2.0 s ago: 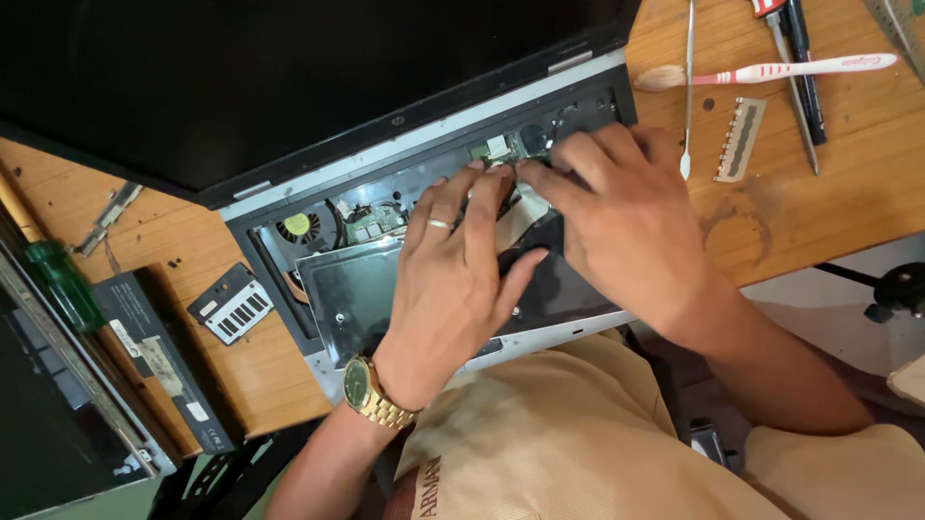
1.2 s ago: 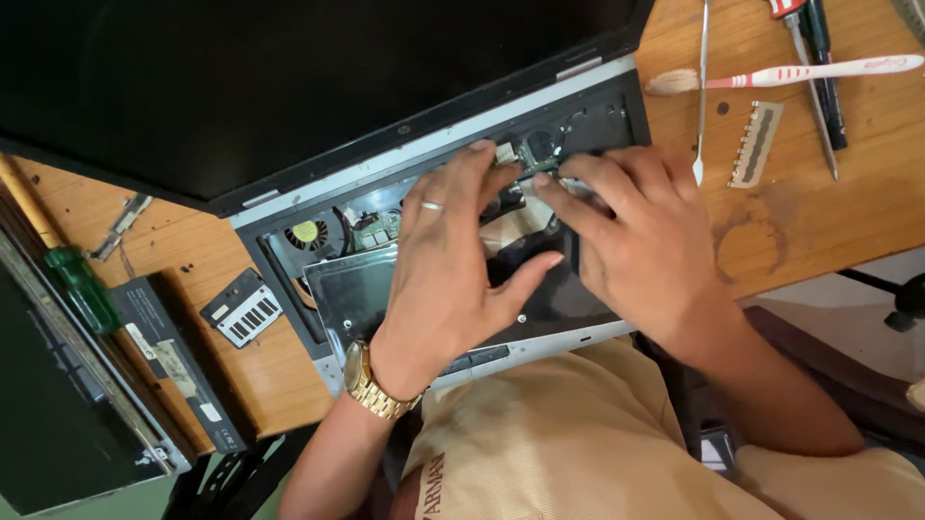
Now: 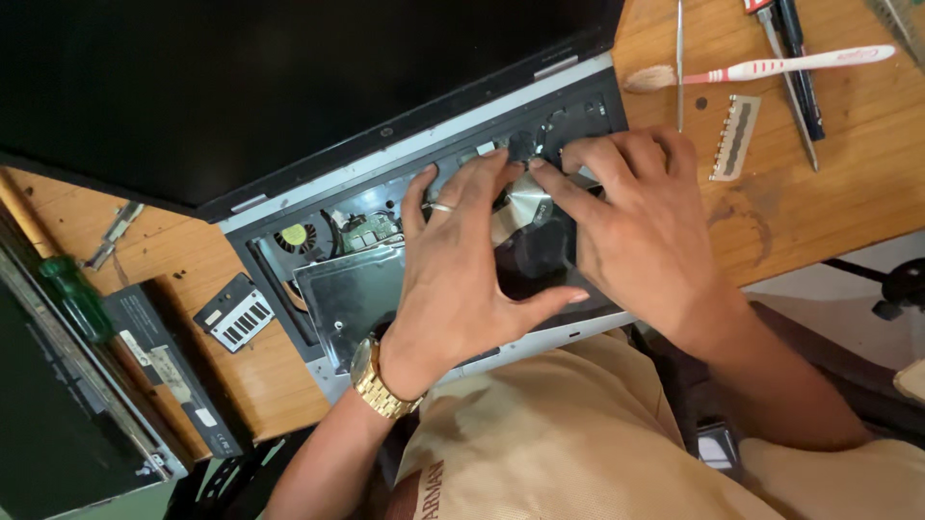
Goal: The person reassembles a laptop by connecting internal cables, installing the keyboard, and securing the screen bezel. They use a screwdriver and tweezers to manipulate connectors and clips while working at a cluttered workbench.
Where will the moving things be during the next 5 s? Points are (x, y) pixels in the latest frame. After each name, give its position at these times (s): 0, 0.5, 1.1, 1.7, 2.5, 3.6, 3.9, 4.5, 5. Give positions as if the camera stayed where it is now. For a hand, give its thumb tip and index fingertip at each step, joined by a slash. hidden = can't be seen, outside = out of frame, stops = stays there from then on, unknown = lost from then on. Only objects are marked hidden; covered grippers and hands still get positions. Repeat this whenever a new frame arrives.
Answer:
black laptop keyboard: (499, 277) (506, 274) (511, 265) (511, 264) (488, 285) (442, 211) (443, 215) (447, 231) (447, 225)
left hand: (579, 302)/(499, 154) (602, 301)/(514, 160) (582, 280)/(509, 168) (587, 285)/(504, 167) (511, 345)/(412, 226) (277, 243)/(240, 201) (272, 253)/(233, 214) (289, 261)/(260, 233) (331, 246)/(263, 218)
right hand: (589, 212)/(541, 174) (594, 215)/(545, 167) (584, 193)/(543, 163) (629, 211)/(575, 141) (592, 329)/(584, 249) (589, 121)/(604, 78) (592, 112)/(605, 69) (585, 147)/(611, 99) (555, 154)/(573, 106)

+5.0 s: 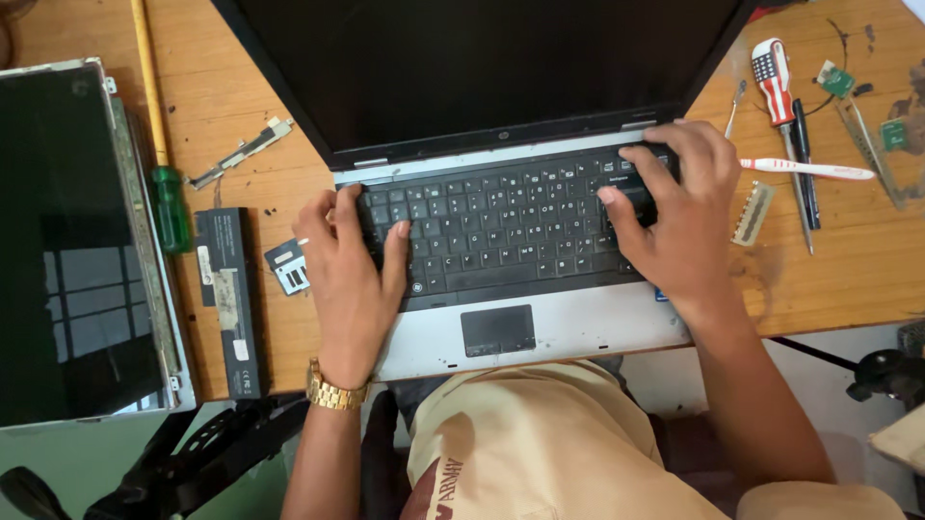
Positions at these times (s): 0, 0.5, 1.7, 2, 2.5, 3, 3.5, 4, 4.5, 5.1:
black laptop keyboard: (506, 228) (502, 214) (526, 227) (523, 227) (518, 222) (524, 213) (541, 239) (511, 229) stops
left hand: (401, 226)/(354, 187) (441, 239)/(393, 194) (526, 249)/(489, 174) (552, 265)/(515, 200) (610, 254)/(632, 178) (612, 255)/(634, 181) (553, 271)/(536, 194) (406, 273)/(365, 224) (386, 270)/(371, 222) (390, 237)/(356, 198)
right hand: (604, 192)/(626, 157) (562, 222)/(592, 154) (589, 232)/(642, 158) (581, 247)/(637, 168) (612, 253)/(656, 181) (615, 252)/(655, 173) (577, 272)/(615, 201) (407, 308)/(408, 226) (400, 306)/(400, 227) (458, 318)/(453, 235)

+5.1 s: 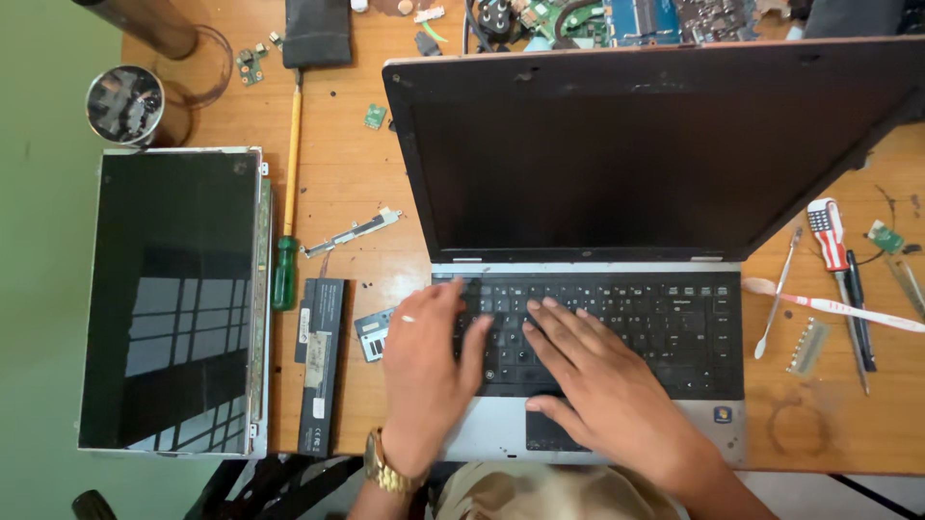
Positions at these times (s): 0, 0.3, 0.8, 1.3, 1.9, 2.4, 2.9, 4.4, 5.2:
screwdriver with stars-and-stripes handle: (840, 274) (840, 274) (840, 274) (840, 274) (840, 274) (840, 274) (840, 274) (864, 269) outside
pink and white toothbrush: (830, 305) (830, 305) (830, 305) (830, 305) (830, 305) (830, 305) (830, 305) (853, 320) outside
left hand: (482, 318)/(460, 281) (463, 122)/(389, 63) (516, 74)/(434, 65) (519, 73)/(418, 64) (508, 59)/(430, 63) (519, 53)/(409, 61) (503, 40)/(416, 43) (552, 366)/(506, 327) (572, 380)/(548, 340)
right hand: (527, 403)/(532, 325) (533, 415)/(538, 335) (544, 419)/(537, 340) (545, 421)/(542, 341) (545, 422)/(543, 342) (547, 423)/(544, 347) (632, 393)/(634, 353) (843, 255)/(877, 240) outside

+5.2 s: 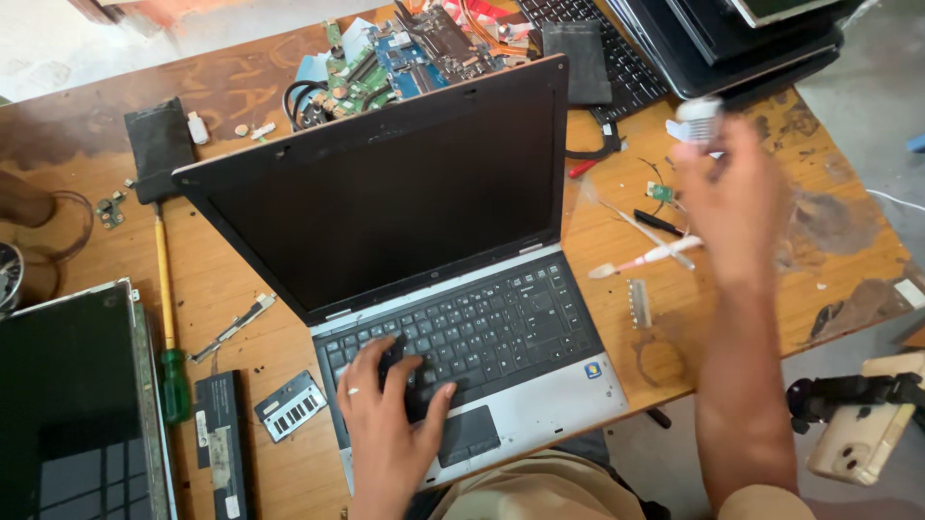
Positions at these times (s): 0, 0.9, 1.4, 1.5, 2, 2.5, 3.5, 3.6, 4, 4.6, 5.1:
screwdriver with stars-and-stripes handle: (701, 144) (703, 177) (725, 166) (730, 167) (733, 167) (712, 170) (719, 164) (722, 161) (676, 144) (673, 160) (655, 184)
left hand: (449, 388)/(415, 362) (548, 101)/(546, 70) (564, 93)/(562, 68) (566, 93)/(565, 68) (561, 117)/(560, 70) (550, 112)/(553, 67) (603, 102)/(598, 113) (609, 95)/(594, 109) (622, 106)/(591, 101) (595, 110)/(583, 103) (592, 114)/(580, 109)
right hand: (680, 154)/(706, 138) (707, 199)/(802, 209) (744, 219)/(794, 183) (762, 203)/(800, 169) (790, 181)/(809, 158) (723, 203)/(775, 159) (717, 199)/(820, 150) (714, 212)/(820, 132) (607, 124)/(662, 105) (606, 131)/(640, 114) (592, 145)/(628, 128)

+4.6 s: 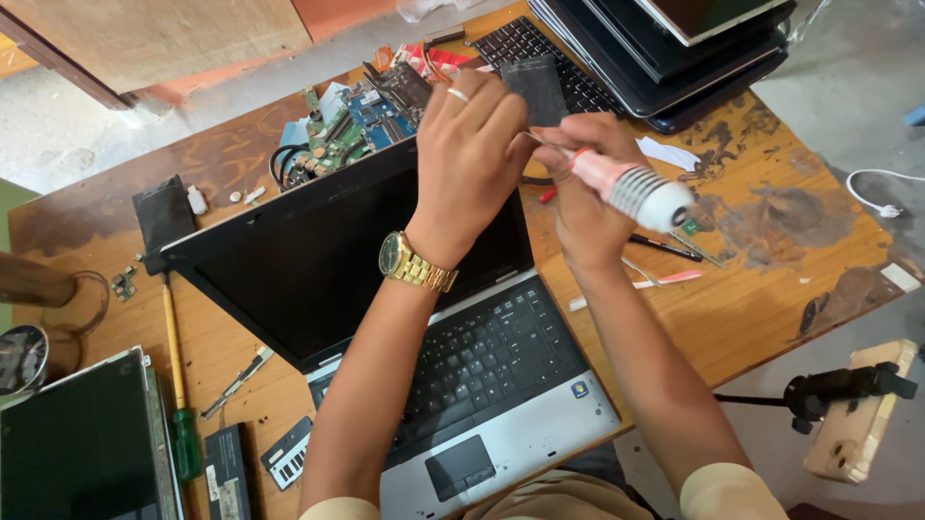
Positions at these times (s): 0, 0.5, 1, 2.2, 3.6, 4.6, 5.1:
screwdriver with stars-and-stripes handle: (588, 166) (576, 189) (671, 180) (286, 284) (159, 346) (141, 342) (183, 364)
left hand: (527, 132)/(513, 128) (523, 136)/(508, 134) (502, 137)/(492, 95) (187, 272)/(186, 262) (212, 231)/(207, 232) (174, 265)/(159, 263) (209, 265)/(182, 291)
right hand: (533, 149)/(558, 131) (524, 163)/(550, 144) (612, 158)/(623, 149) (246, 282)/(234, 276) (149, 317)/(129, 319) (132, 315)/(111, 308) (175, 348)/(152, 339)

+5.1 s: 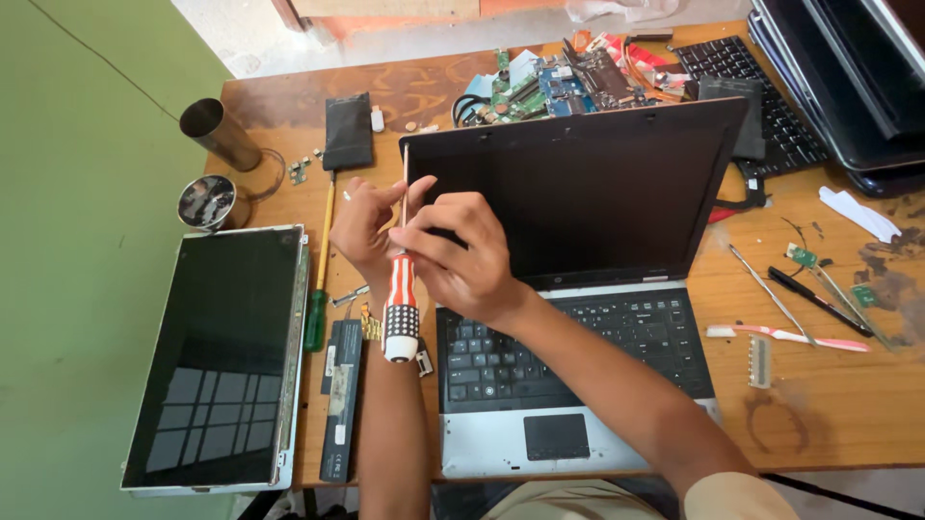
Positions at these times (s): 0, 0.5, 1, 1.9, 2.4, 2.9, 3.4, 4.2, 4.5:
screwdriver with stars-and-stripes handle: (403, 264) (426, 270) (491, 342) (600, 360) (622, 358) (768, 298) (796, 357) (680, 381) (671, 386)
left hand: (431, 181)/(403, 196) (413, 177)/(393, 154) (405, 149)/(406, 149) (369, 286)/(370, 318) (415, 342)/(410, 339) (419, 324)/(417, 320) (586, 270)/(576, 270) (618, 334)/(610, 332) (623, 332)/(615, 328)
right hand: (395, 247)/(394, 232) (417, 253)/(406, 243) (469, 320)/(473, 310) (579, 337)/(581, 328) (599, 341)/(606, 326) (730, 266)/(759, 260) (760, 331)/(789, 336) (658, 359)/(682, 364) (651, 369)/(674, 370)

